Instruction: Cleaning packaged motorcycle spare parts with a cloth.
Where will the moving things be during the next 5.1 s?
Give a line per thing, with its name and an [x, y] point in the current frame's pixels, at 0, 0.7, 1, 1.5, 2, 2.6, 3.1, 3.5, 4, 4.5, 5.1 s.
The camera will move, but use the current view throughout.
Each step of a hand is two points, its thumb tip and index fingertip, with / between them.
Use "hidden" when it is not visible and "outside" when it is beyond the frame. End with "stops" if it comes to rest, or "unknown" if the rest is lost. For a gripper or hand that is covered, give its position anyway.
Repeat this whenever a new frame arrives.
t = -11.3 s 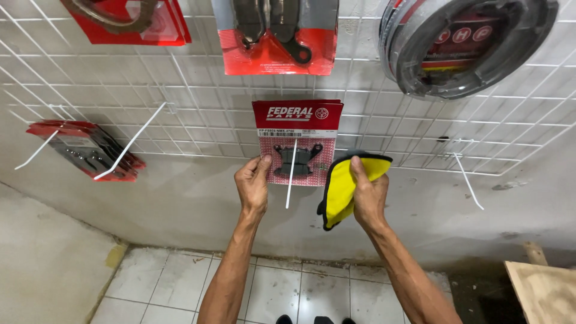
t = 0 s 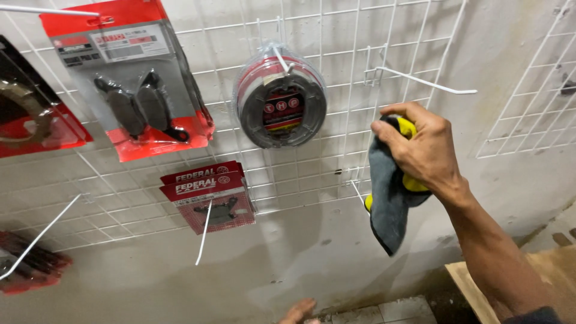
yellow and grey cloth: [391, 186] [340, 198] [338, 202] [351, 229] [390, 323] [437, 308] outside outside [331, 317] [330, 311] outside
round clear brake shoe package: [283, 103] [293, 105] [296, 107] [310, 129] [350, 281] [316, 292] [336, 304] [340, 315] [293, 313] outside outside
left hand: [315, 315]/[309, 289] [268, 143]/[240, 119] [269, 151]/[233, 118] [274, 191]/[224, 149] outside/[301, 287] outside/[283, 269] outside/[331, 315] outside/[341, 323] outside/[292, 312] outside outside/[289, 318]
right hand: [371, 123]/[378, 107] [318, 133]/[327, 99] [324, 142]/[333, 107] [344, 177]/[352, 129] [387, 291]/[383, 233] outside/[505, 322] outside/[341, 318] outside/[359, 300] [334, 314]/[327, 282] [315, 320]/[310, 292] outside/[340, 292]

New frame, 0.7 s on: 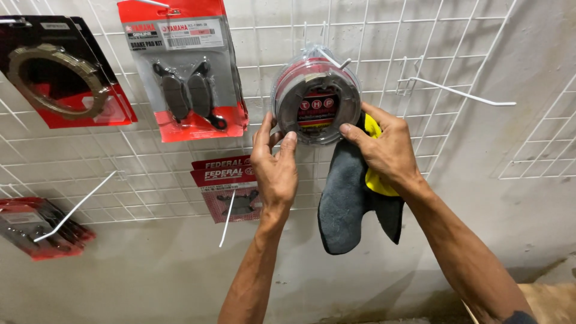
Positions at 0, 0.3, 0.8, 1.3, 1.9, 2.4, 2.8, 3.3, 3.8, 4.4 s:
yellow and grey cloth: [354, 189] [352, 191] [363, 211] [392, 300] [438, 308] [347, 318] [372, 317] [336, 303] [336, 293] outside
round clear brake shoe package: [317, 103] [320, 105] [333, 121] [358, 257] [324, 276] [341, 290] [345, 300] [301, 292] [308, 306] [303, 305]
left hand: [293, 134]/[269, 112] [293, 141]/[265, 109] [299, 168]/[261, 128] [332, 310]/[317, 247] [313, 309]/[294, 253] outside/[336, 300] outside/[346, 307] [292, 321]/[300, 292] outside/[307, 311] outside/[297, 298]
right hand: [338, 129]/[349, 99] [343, 136]/[354, 105] [360, 164]/[370, 124] [392, 272]/[391, 221] outside/[505, 323] outside/[345, 305] outside/[363, 289] [339, 301]/[334, 269] [321, 302]/[318, 274] [336, 310]/[346, 281]

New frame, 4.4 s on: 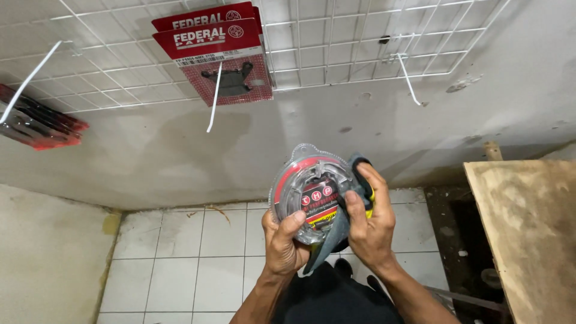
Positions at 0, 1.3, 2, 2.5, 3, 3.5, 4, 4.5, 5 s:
yellow and grey cloth: [349, 214] [349, 188] [362, 194] [339, 171] [336, 174] [342, 195] [340, 175] [330, 207] [358, 178]
round clear brake shoe package: [312, 196] [324, 217] [324, 191] [313, 175] [315, 214] [314, 184] [314, 195] [307, 176] [316, 185]
left hand: [303, 215]/[306, 190] [322, 224]/[323, 208] [313, 209]/[317, 169] [309, 199]/[310, 171] [327, 230]/[323, 206] [305, 204]/[304, 180] [310, 223]/[313, 194] [308, 210]/[298, 184] [307, 200]/[316, 172]
right hand: [348, 200]/[361, 172] [325, 198]/[323, 178] [345, 179]/[345, 155] [314, 211]/[312, 177] [320, 210]/[306, 193] [317, 228]/[325, 188] [333, 211]/[318, 184] [338, 181]/[337, 160] [333, 166]/[324, 141]

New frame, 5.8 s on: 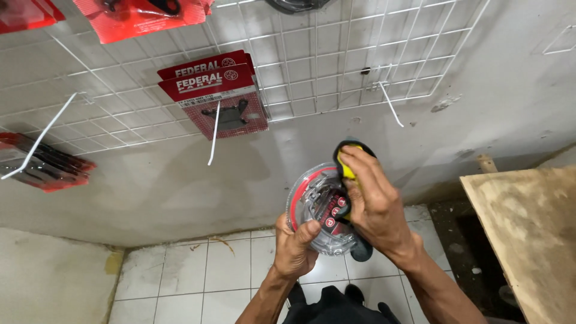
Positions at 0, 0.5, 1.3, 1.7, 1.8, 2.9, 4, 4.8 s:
yellow and grey cloth: [351, 184] [326, 209] [329, 197] [322, 241] [323, 242] [326, 224] [331, 206] [326, 214]
round clear brake shoe package: [325, 209] [304, 190] [314, 222] [295, 200] [298, 203] [297, 189] [304, 229] [306, 242]
left hand: [319, 224]/[324, 201] [286, 217]/[298, 199] [311, 232]/[317, 219] [291, 230]/[291, 209] [299, 236]/[293, 209] [274, 220]/[288, 194] [306, 248]/[311, 218] [310, 258]/[314, 222]
right hand: [346, 182]/[341, 156] [323, 238]/[300, 223] [314, 224]/[304, 201] [330, 211]/[335, 183] [331, 207]/[335, 184] [300, 249]/[291, 224] [312, 204]/[305, 193] [311, 221]/[298, 209]

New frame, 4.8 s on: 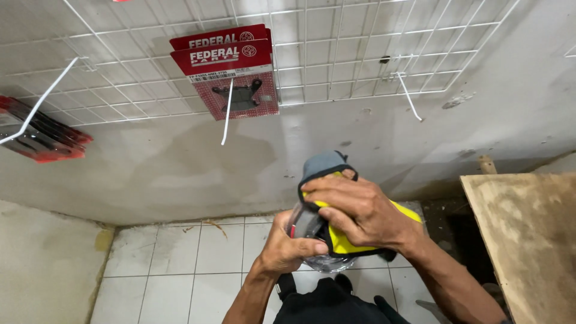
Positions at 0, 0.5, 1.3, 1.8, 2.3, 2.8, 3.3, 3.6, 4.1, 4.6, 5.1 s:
yellow and grey cloth: [342, 207] [342, 196] [335, 204] [329, 247] [364, 208] [329, 209] [332, 207] [330, 225] [327, 224] [332, 205] [335, 226]
round clear brake shoe package: [317, 234] [306, 189] [308, 199] [302, 199] [315, 212] [305, 189] [317, 192] [302, 202] [304, 199] [300, 199] [304, 194]
left hand: [321, 250]/[326, 214] [300, 215]/[306, 191] [283, 224]/[313, 204] [298, 238]/[303, 216] [317, 222]/[316, 189] [292, 207]/[304, 188] [276, 206]/[310, 201] [272, 207]/[311, 214] [285, 257]/[290, 203] [297, 217]/[302, 194] [285, 216]/[291, 188]
right hand: [326, 213]/[313, 200] [321, 217]/[330, 174] [321, 242]/[306, 214] [334, 211]/[338, 180] [335, 189]/[322, 168] [323, 213]/[337, 172] [313, 251]/[298, 219] [313, 204]/[311, 183] [337, 191]/[331, 169] [333, 188]/[327, 161] [353, 214]/[356, 176]

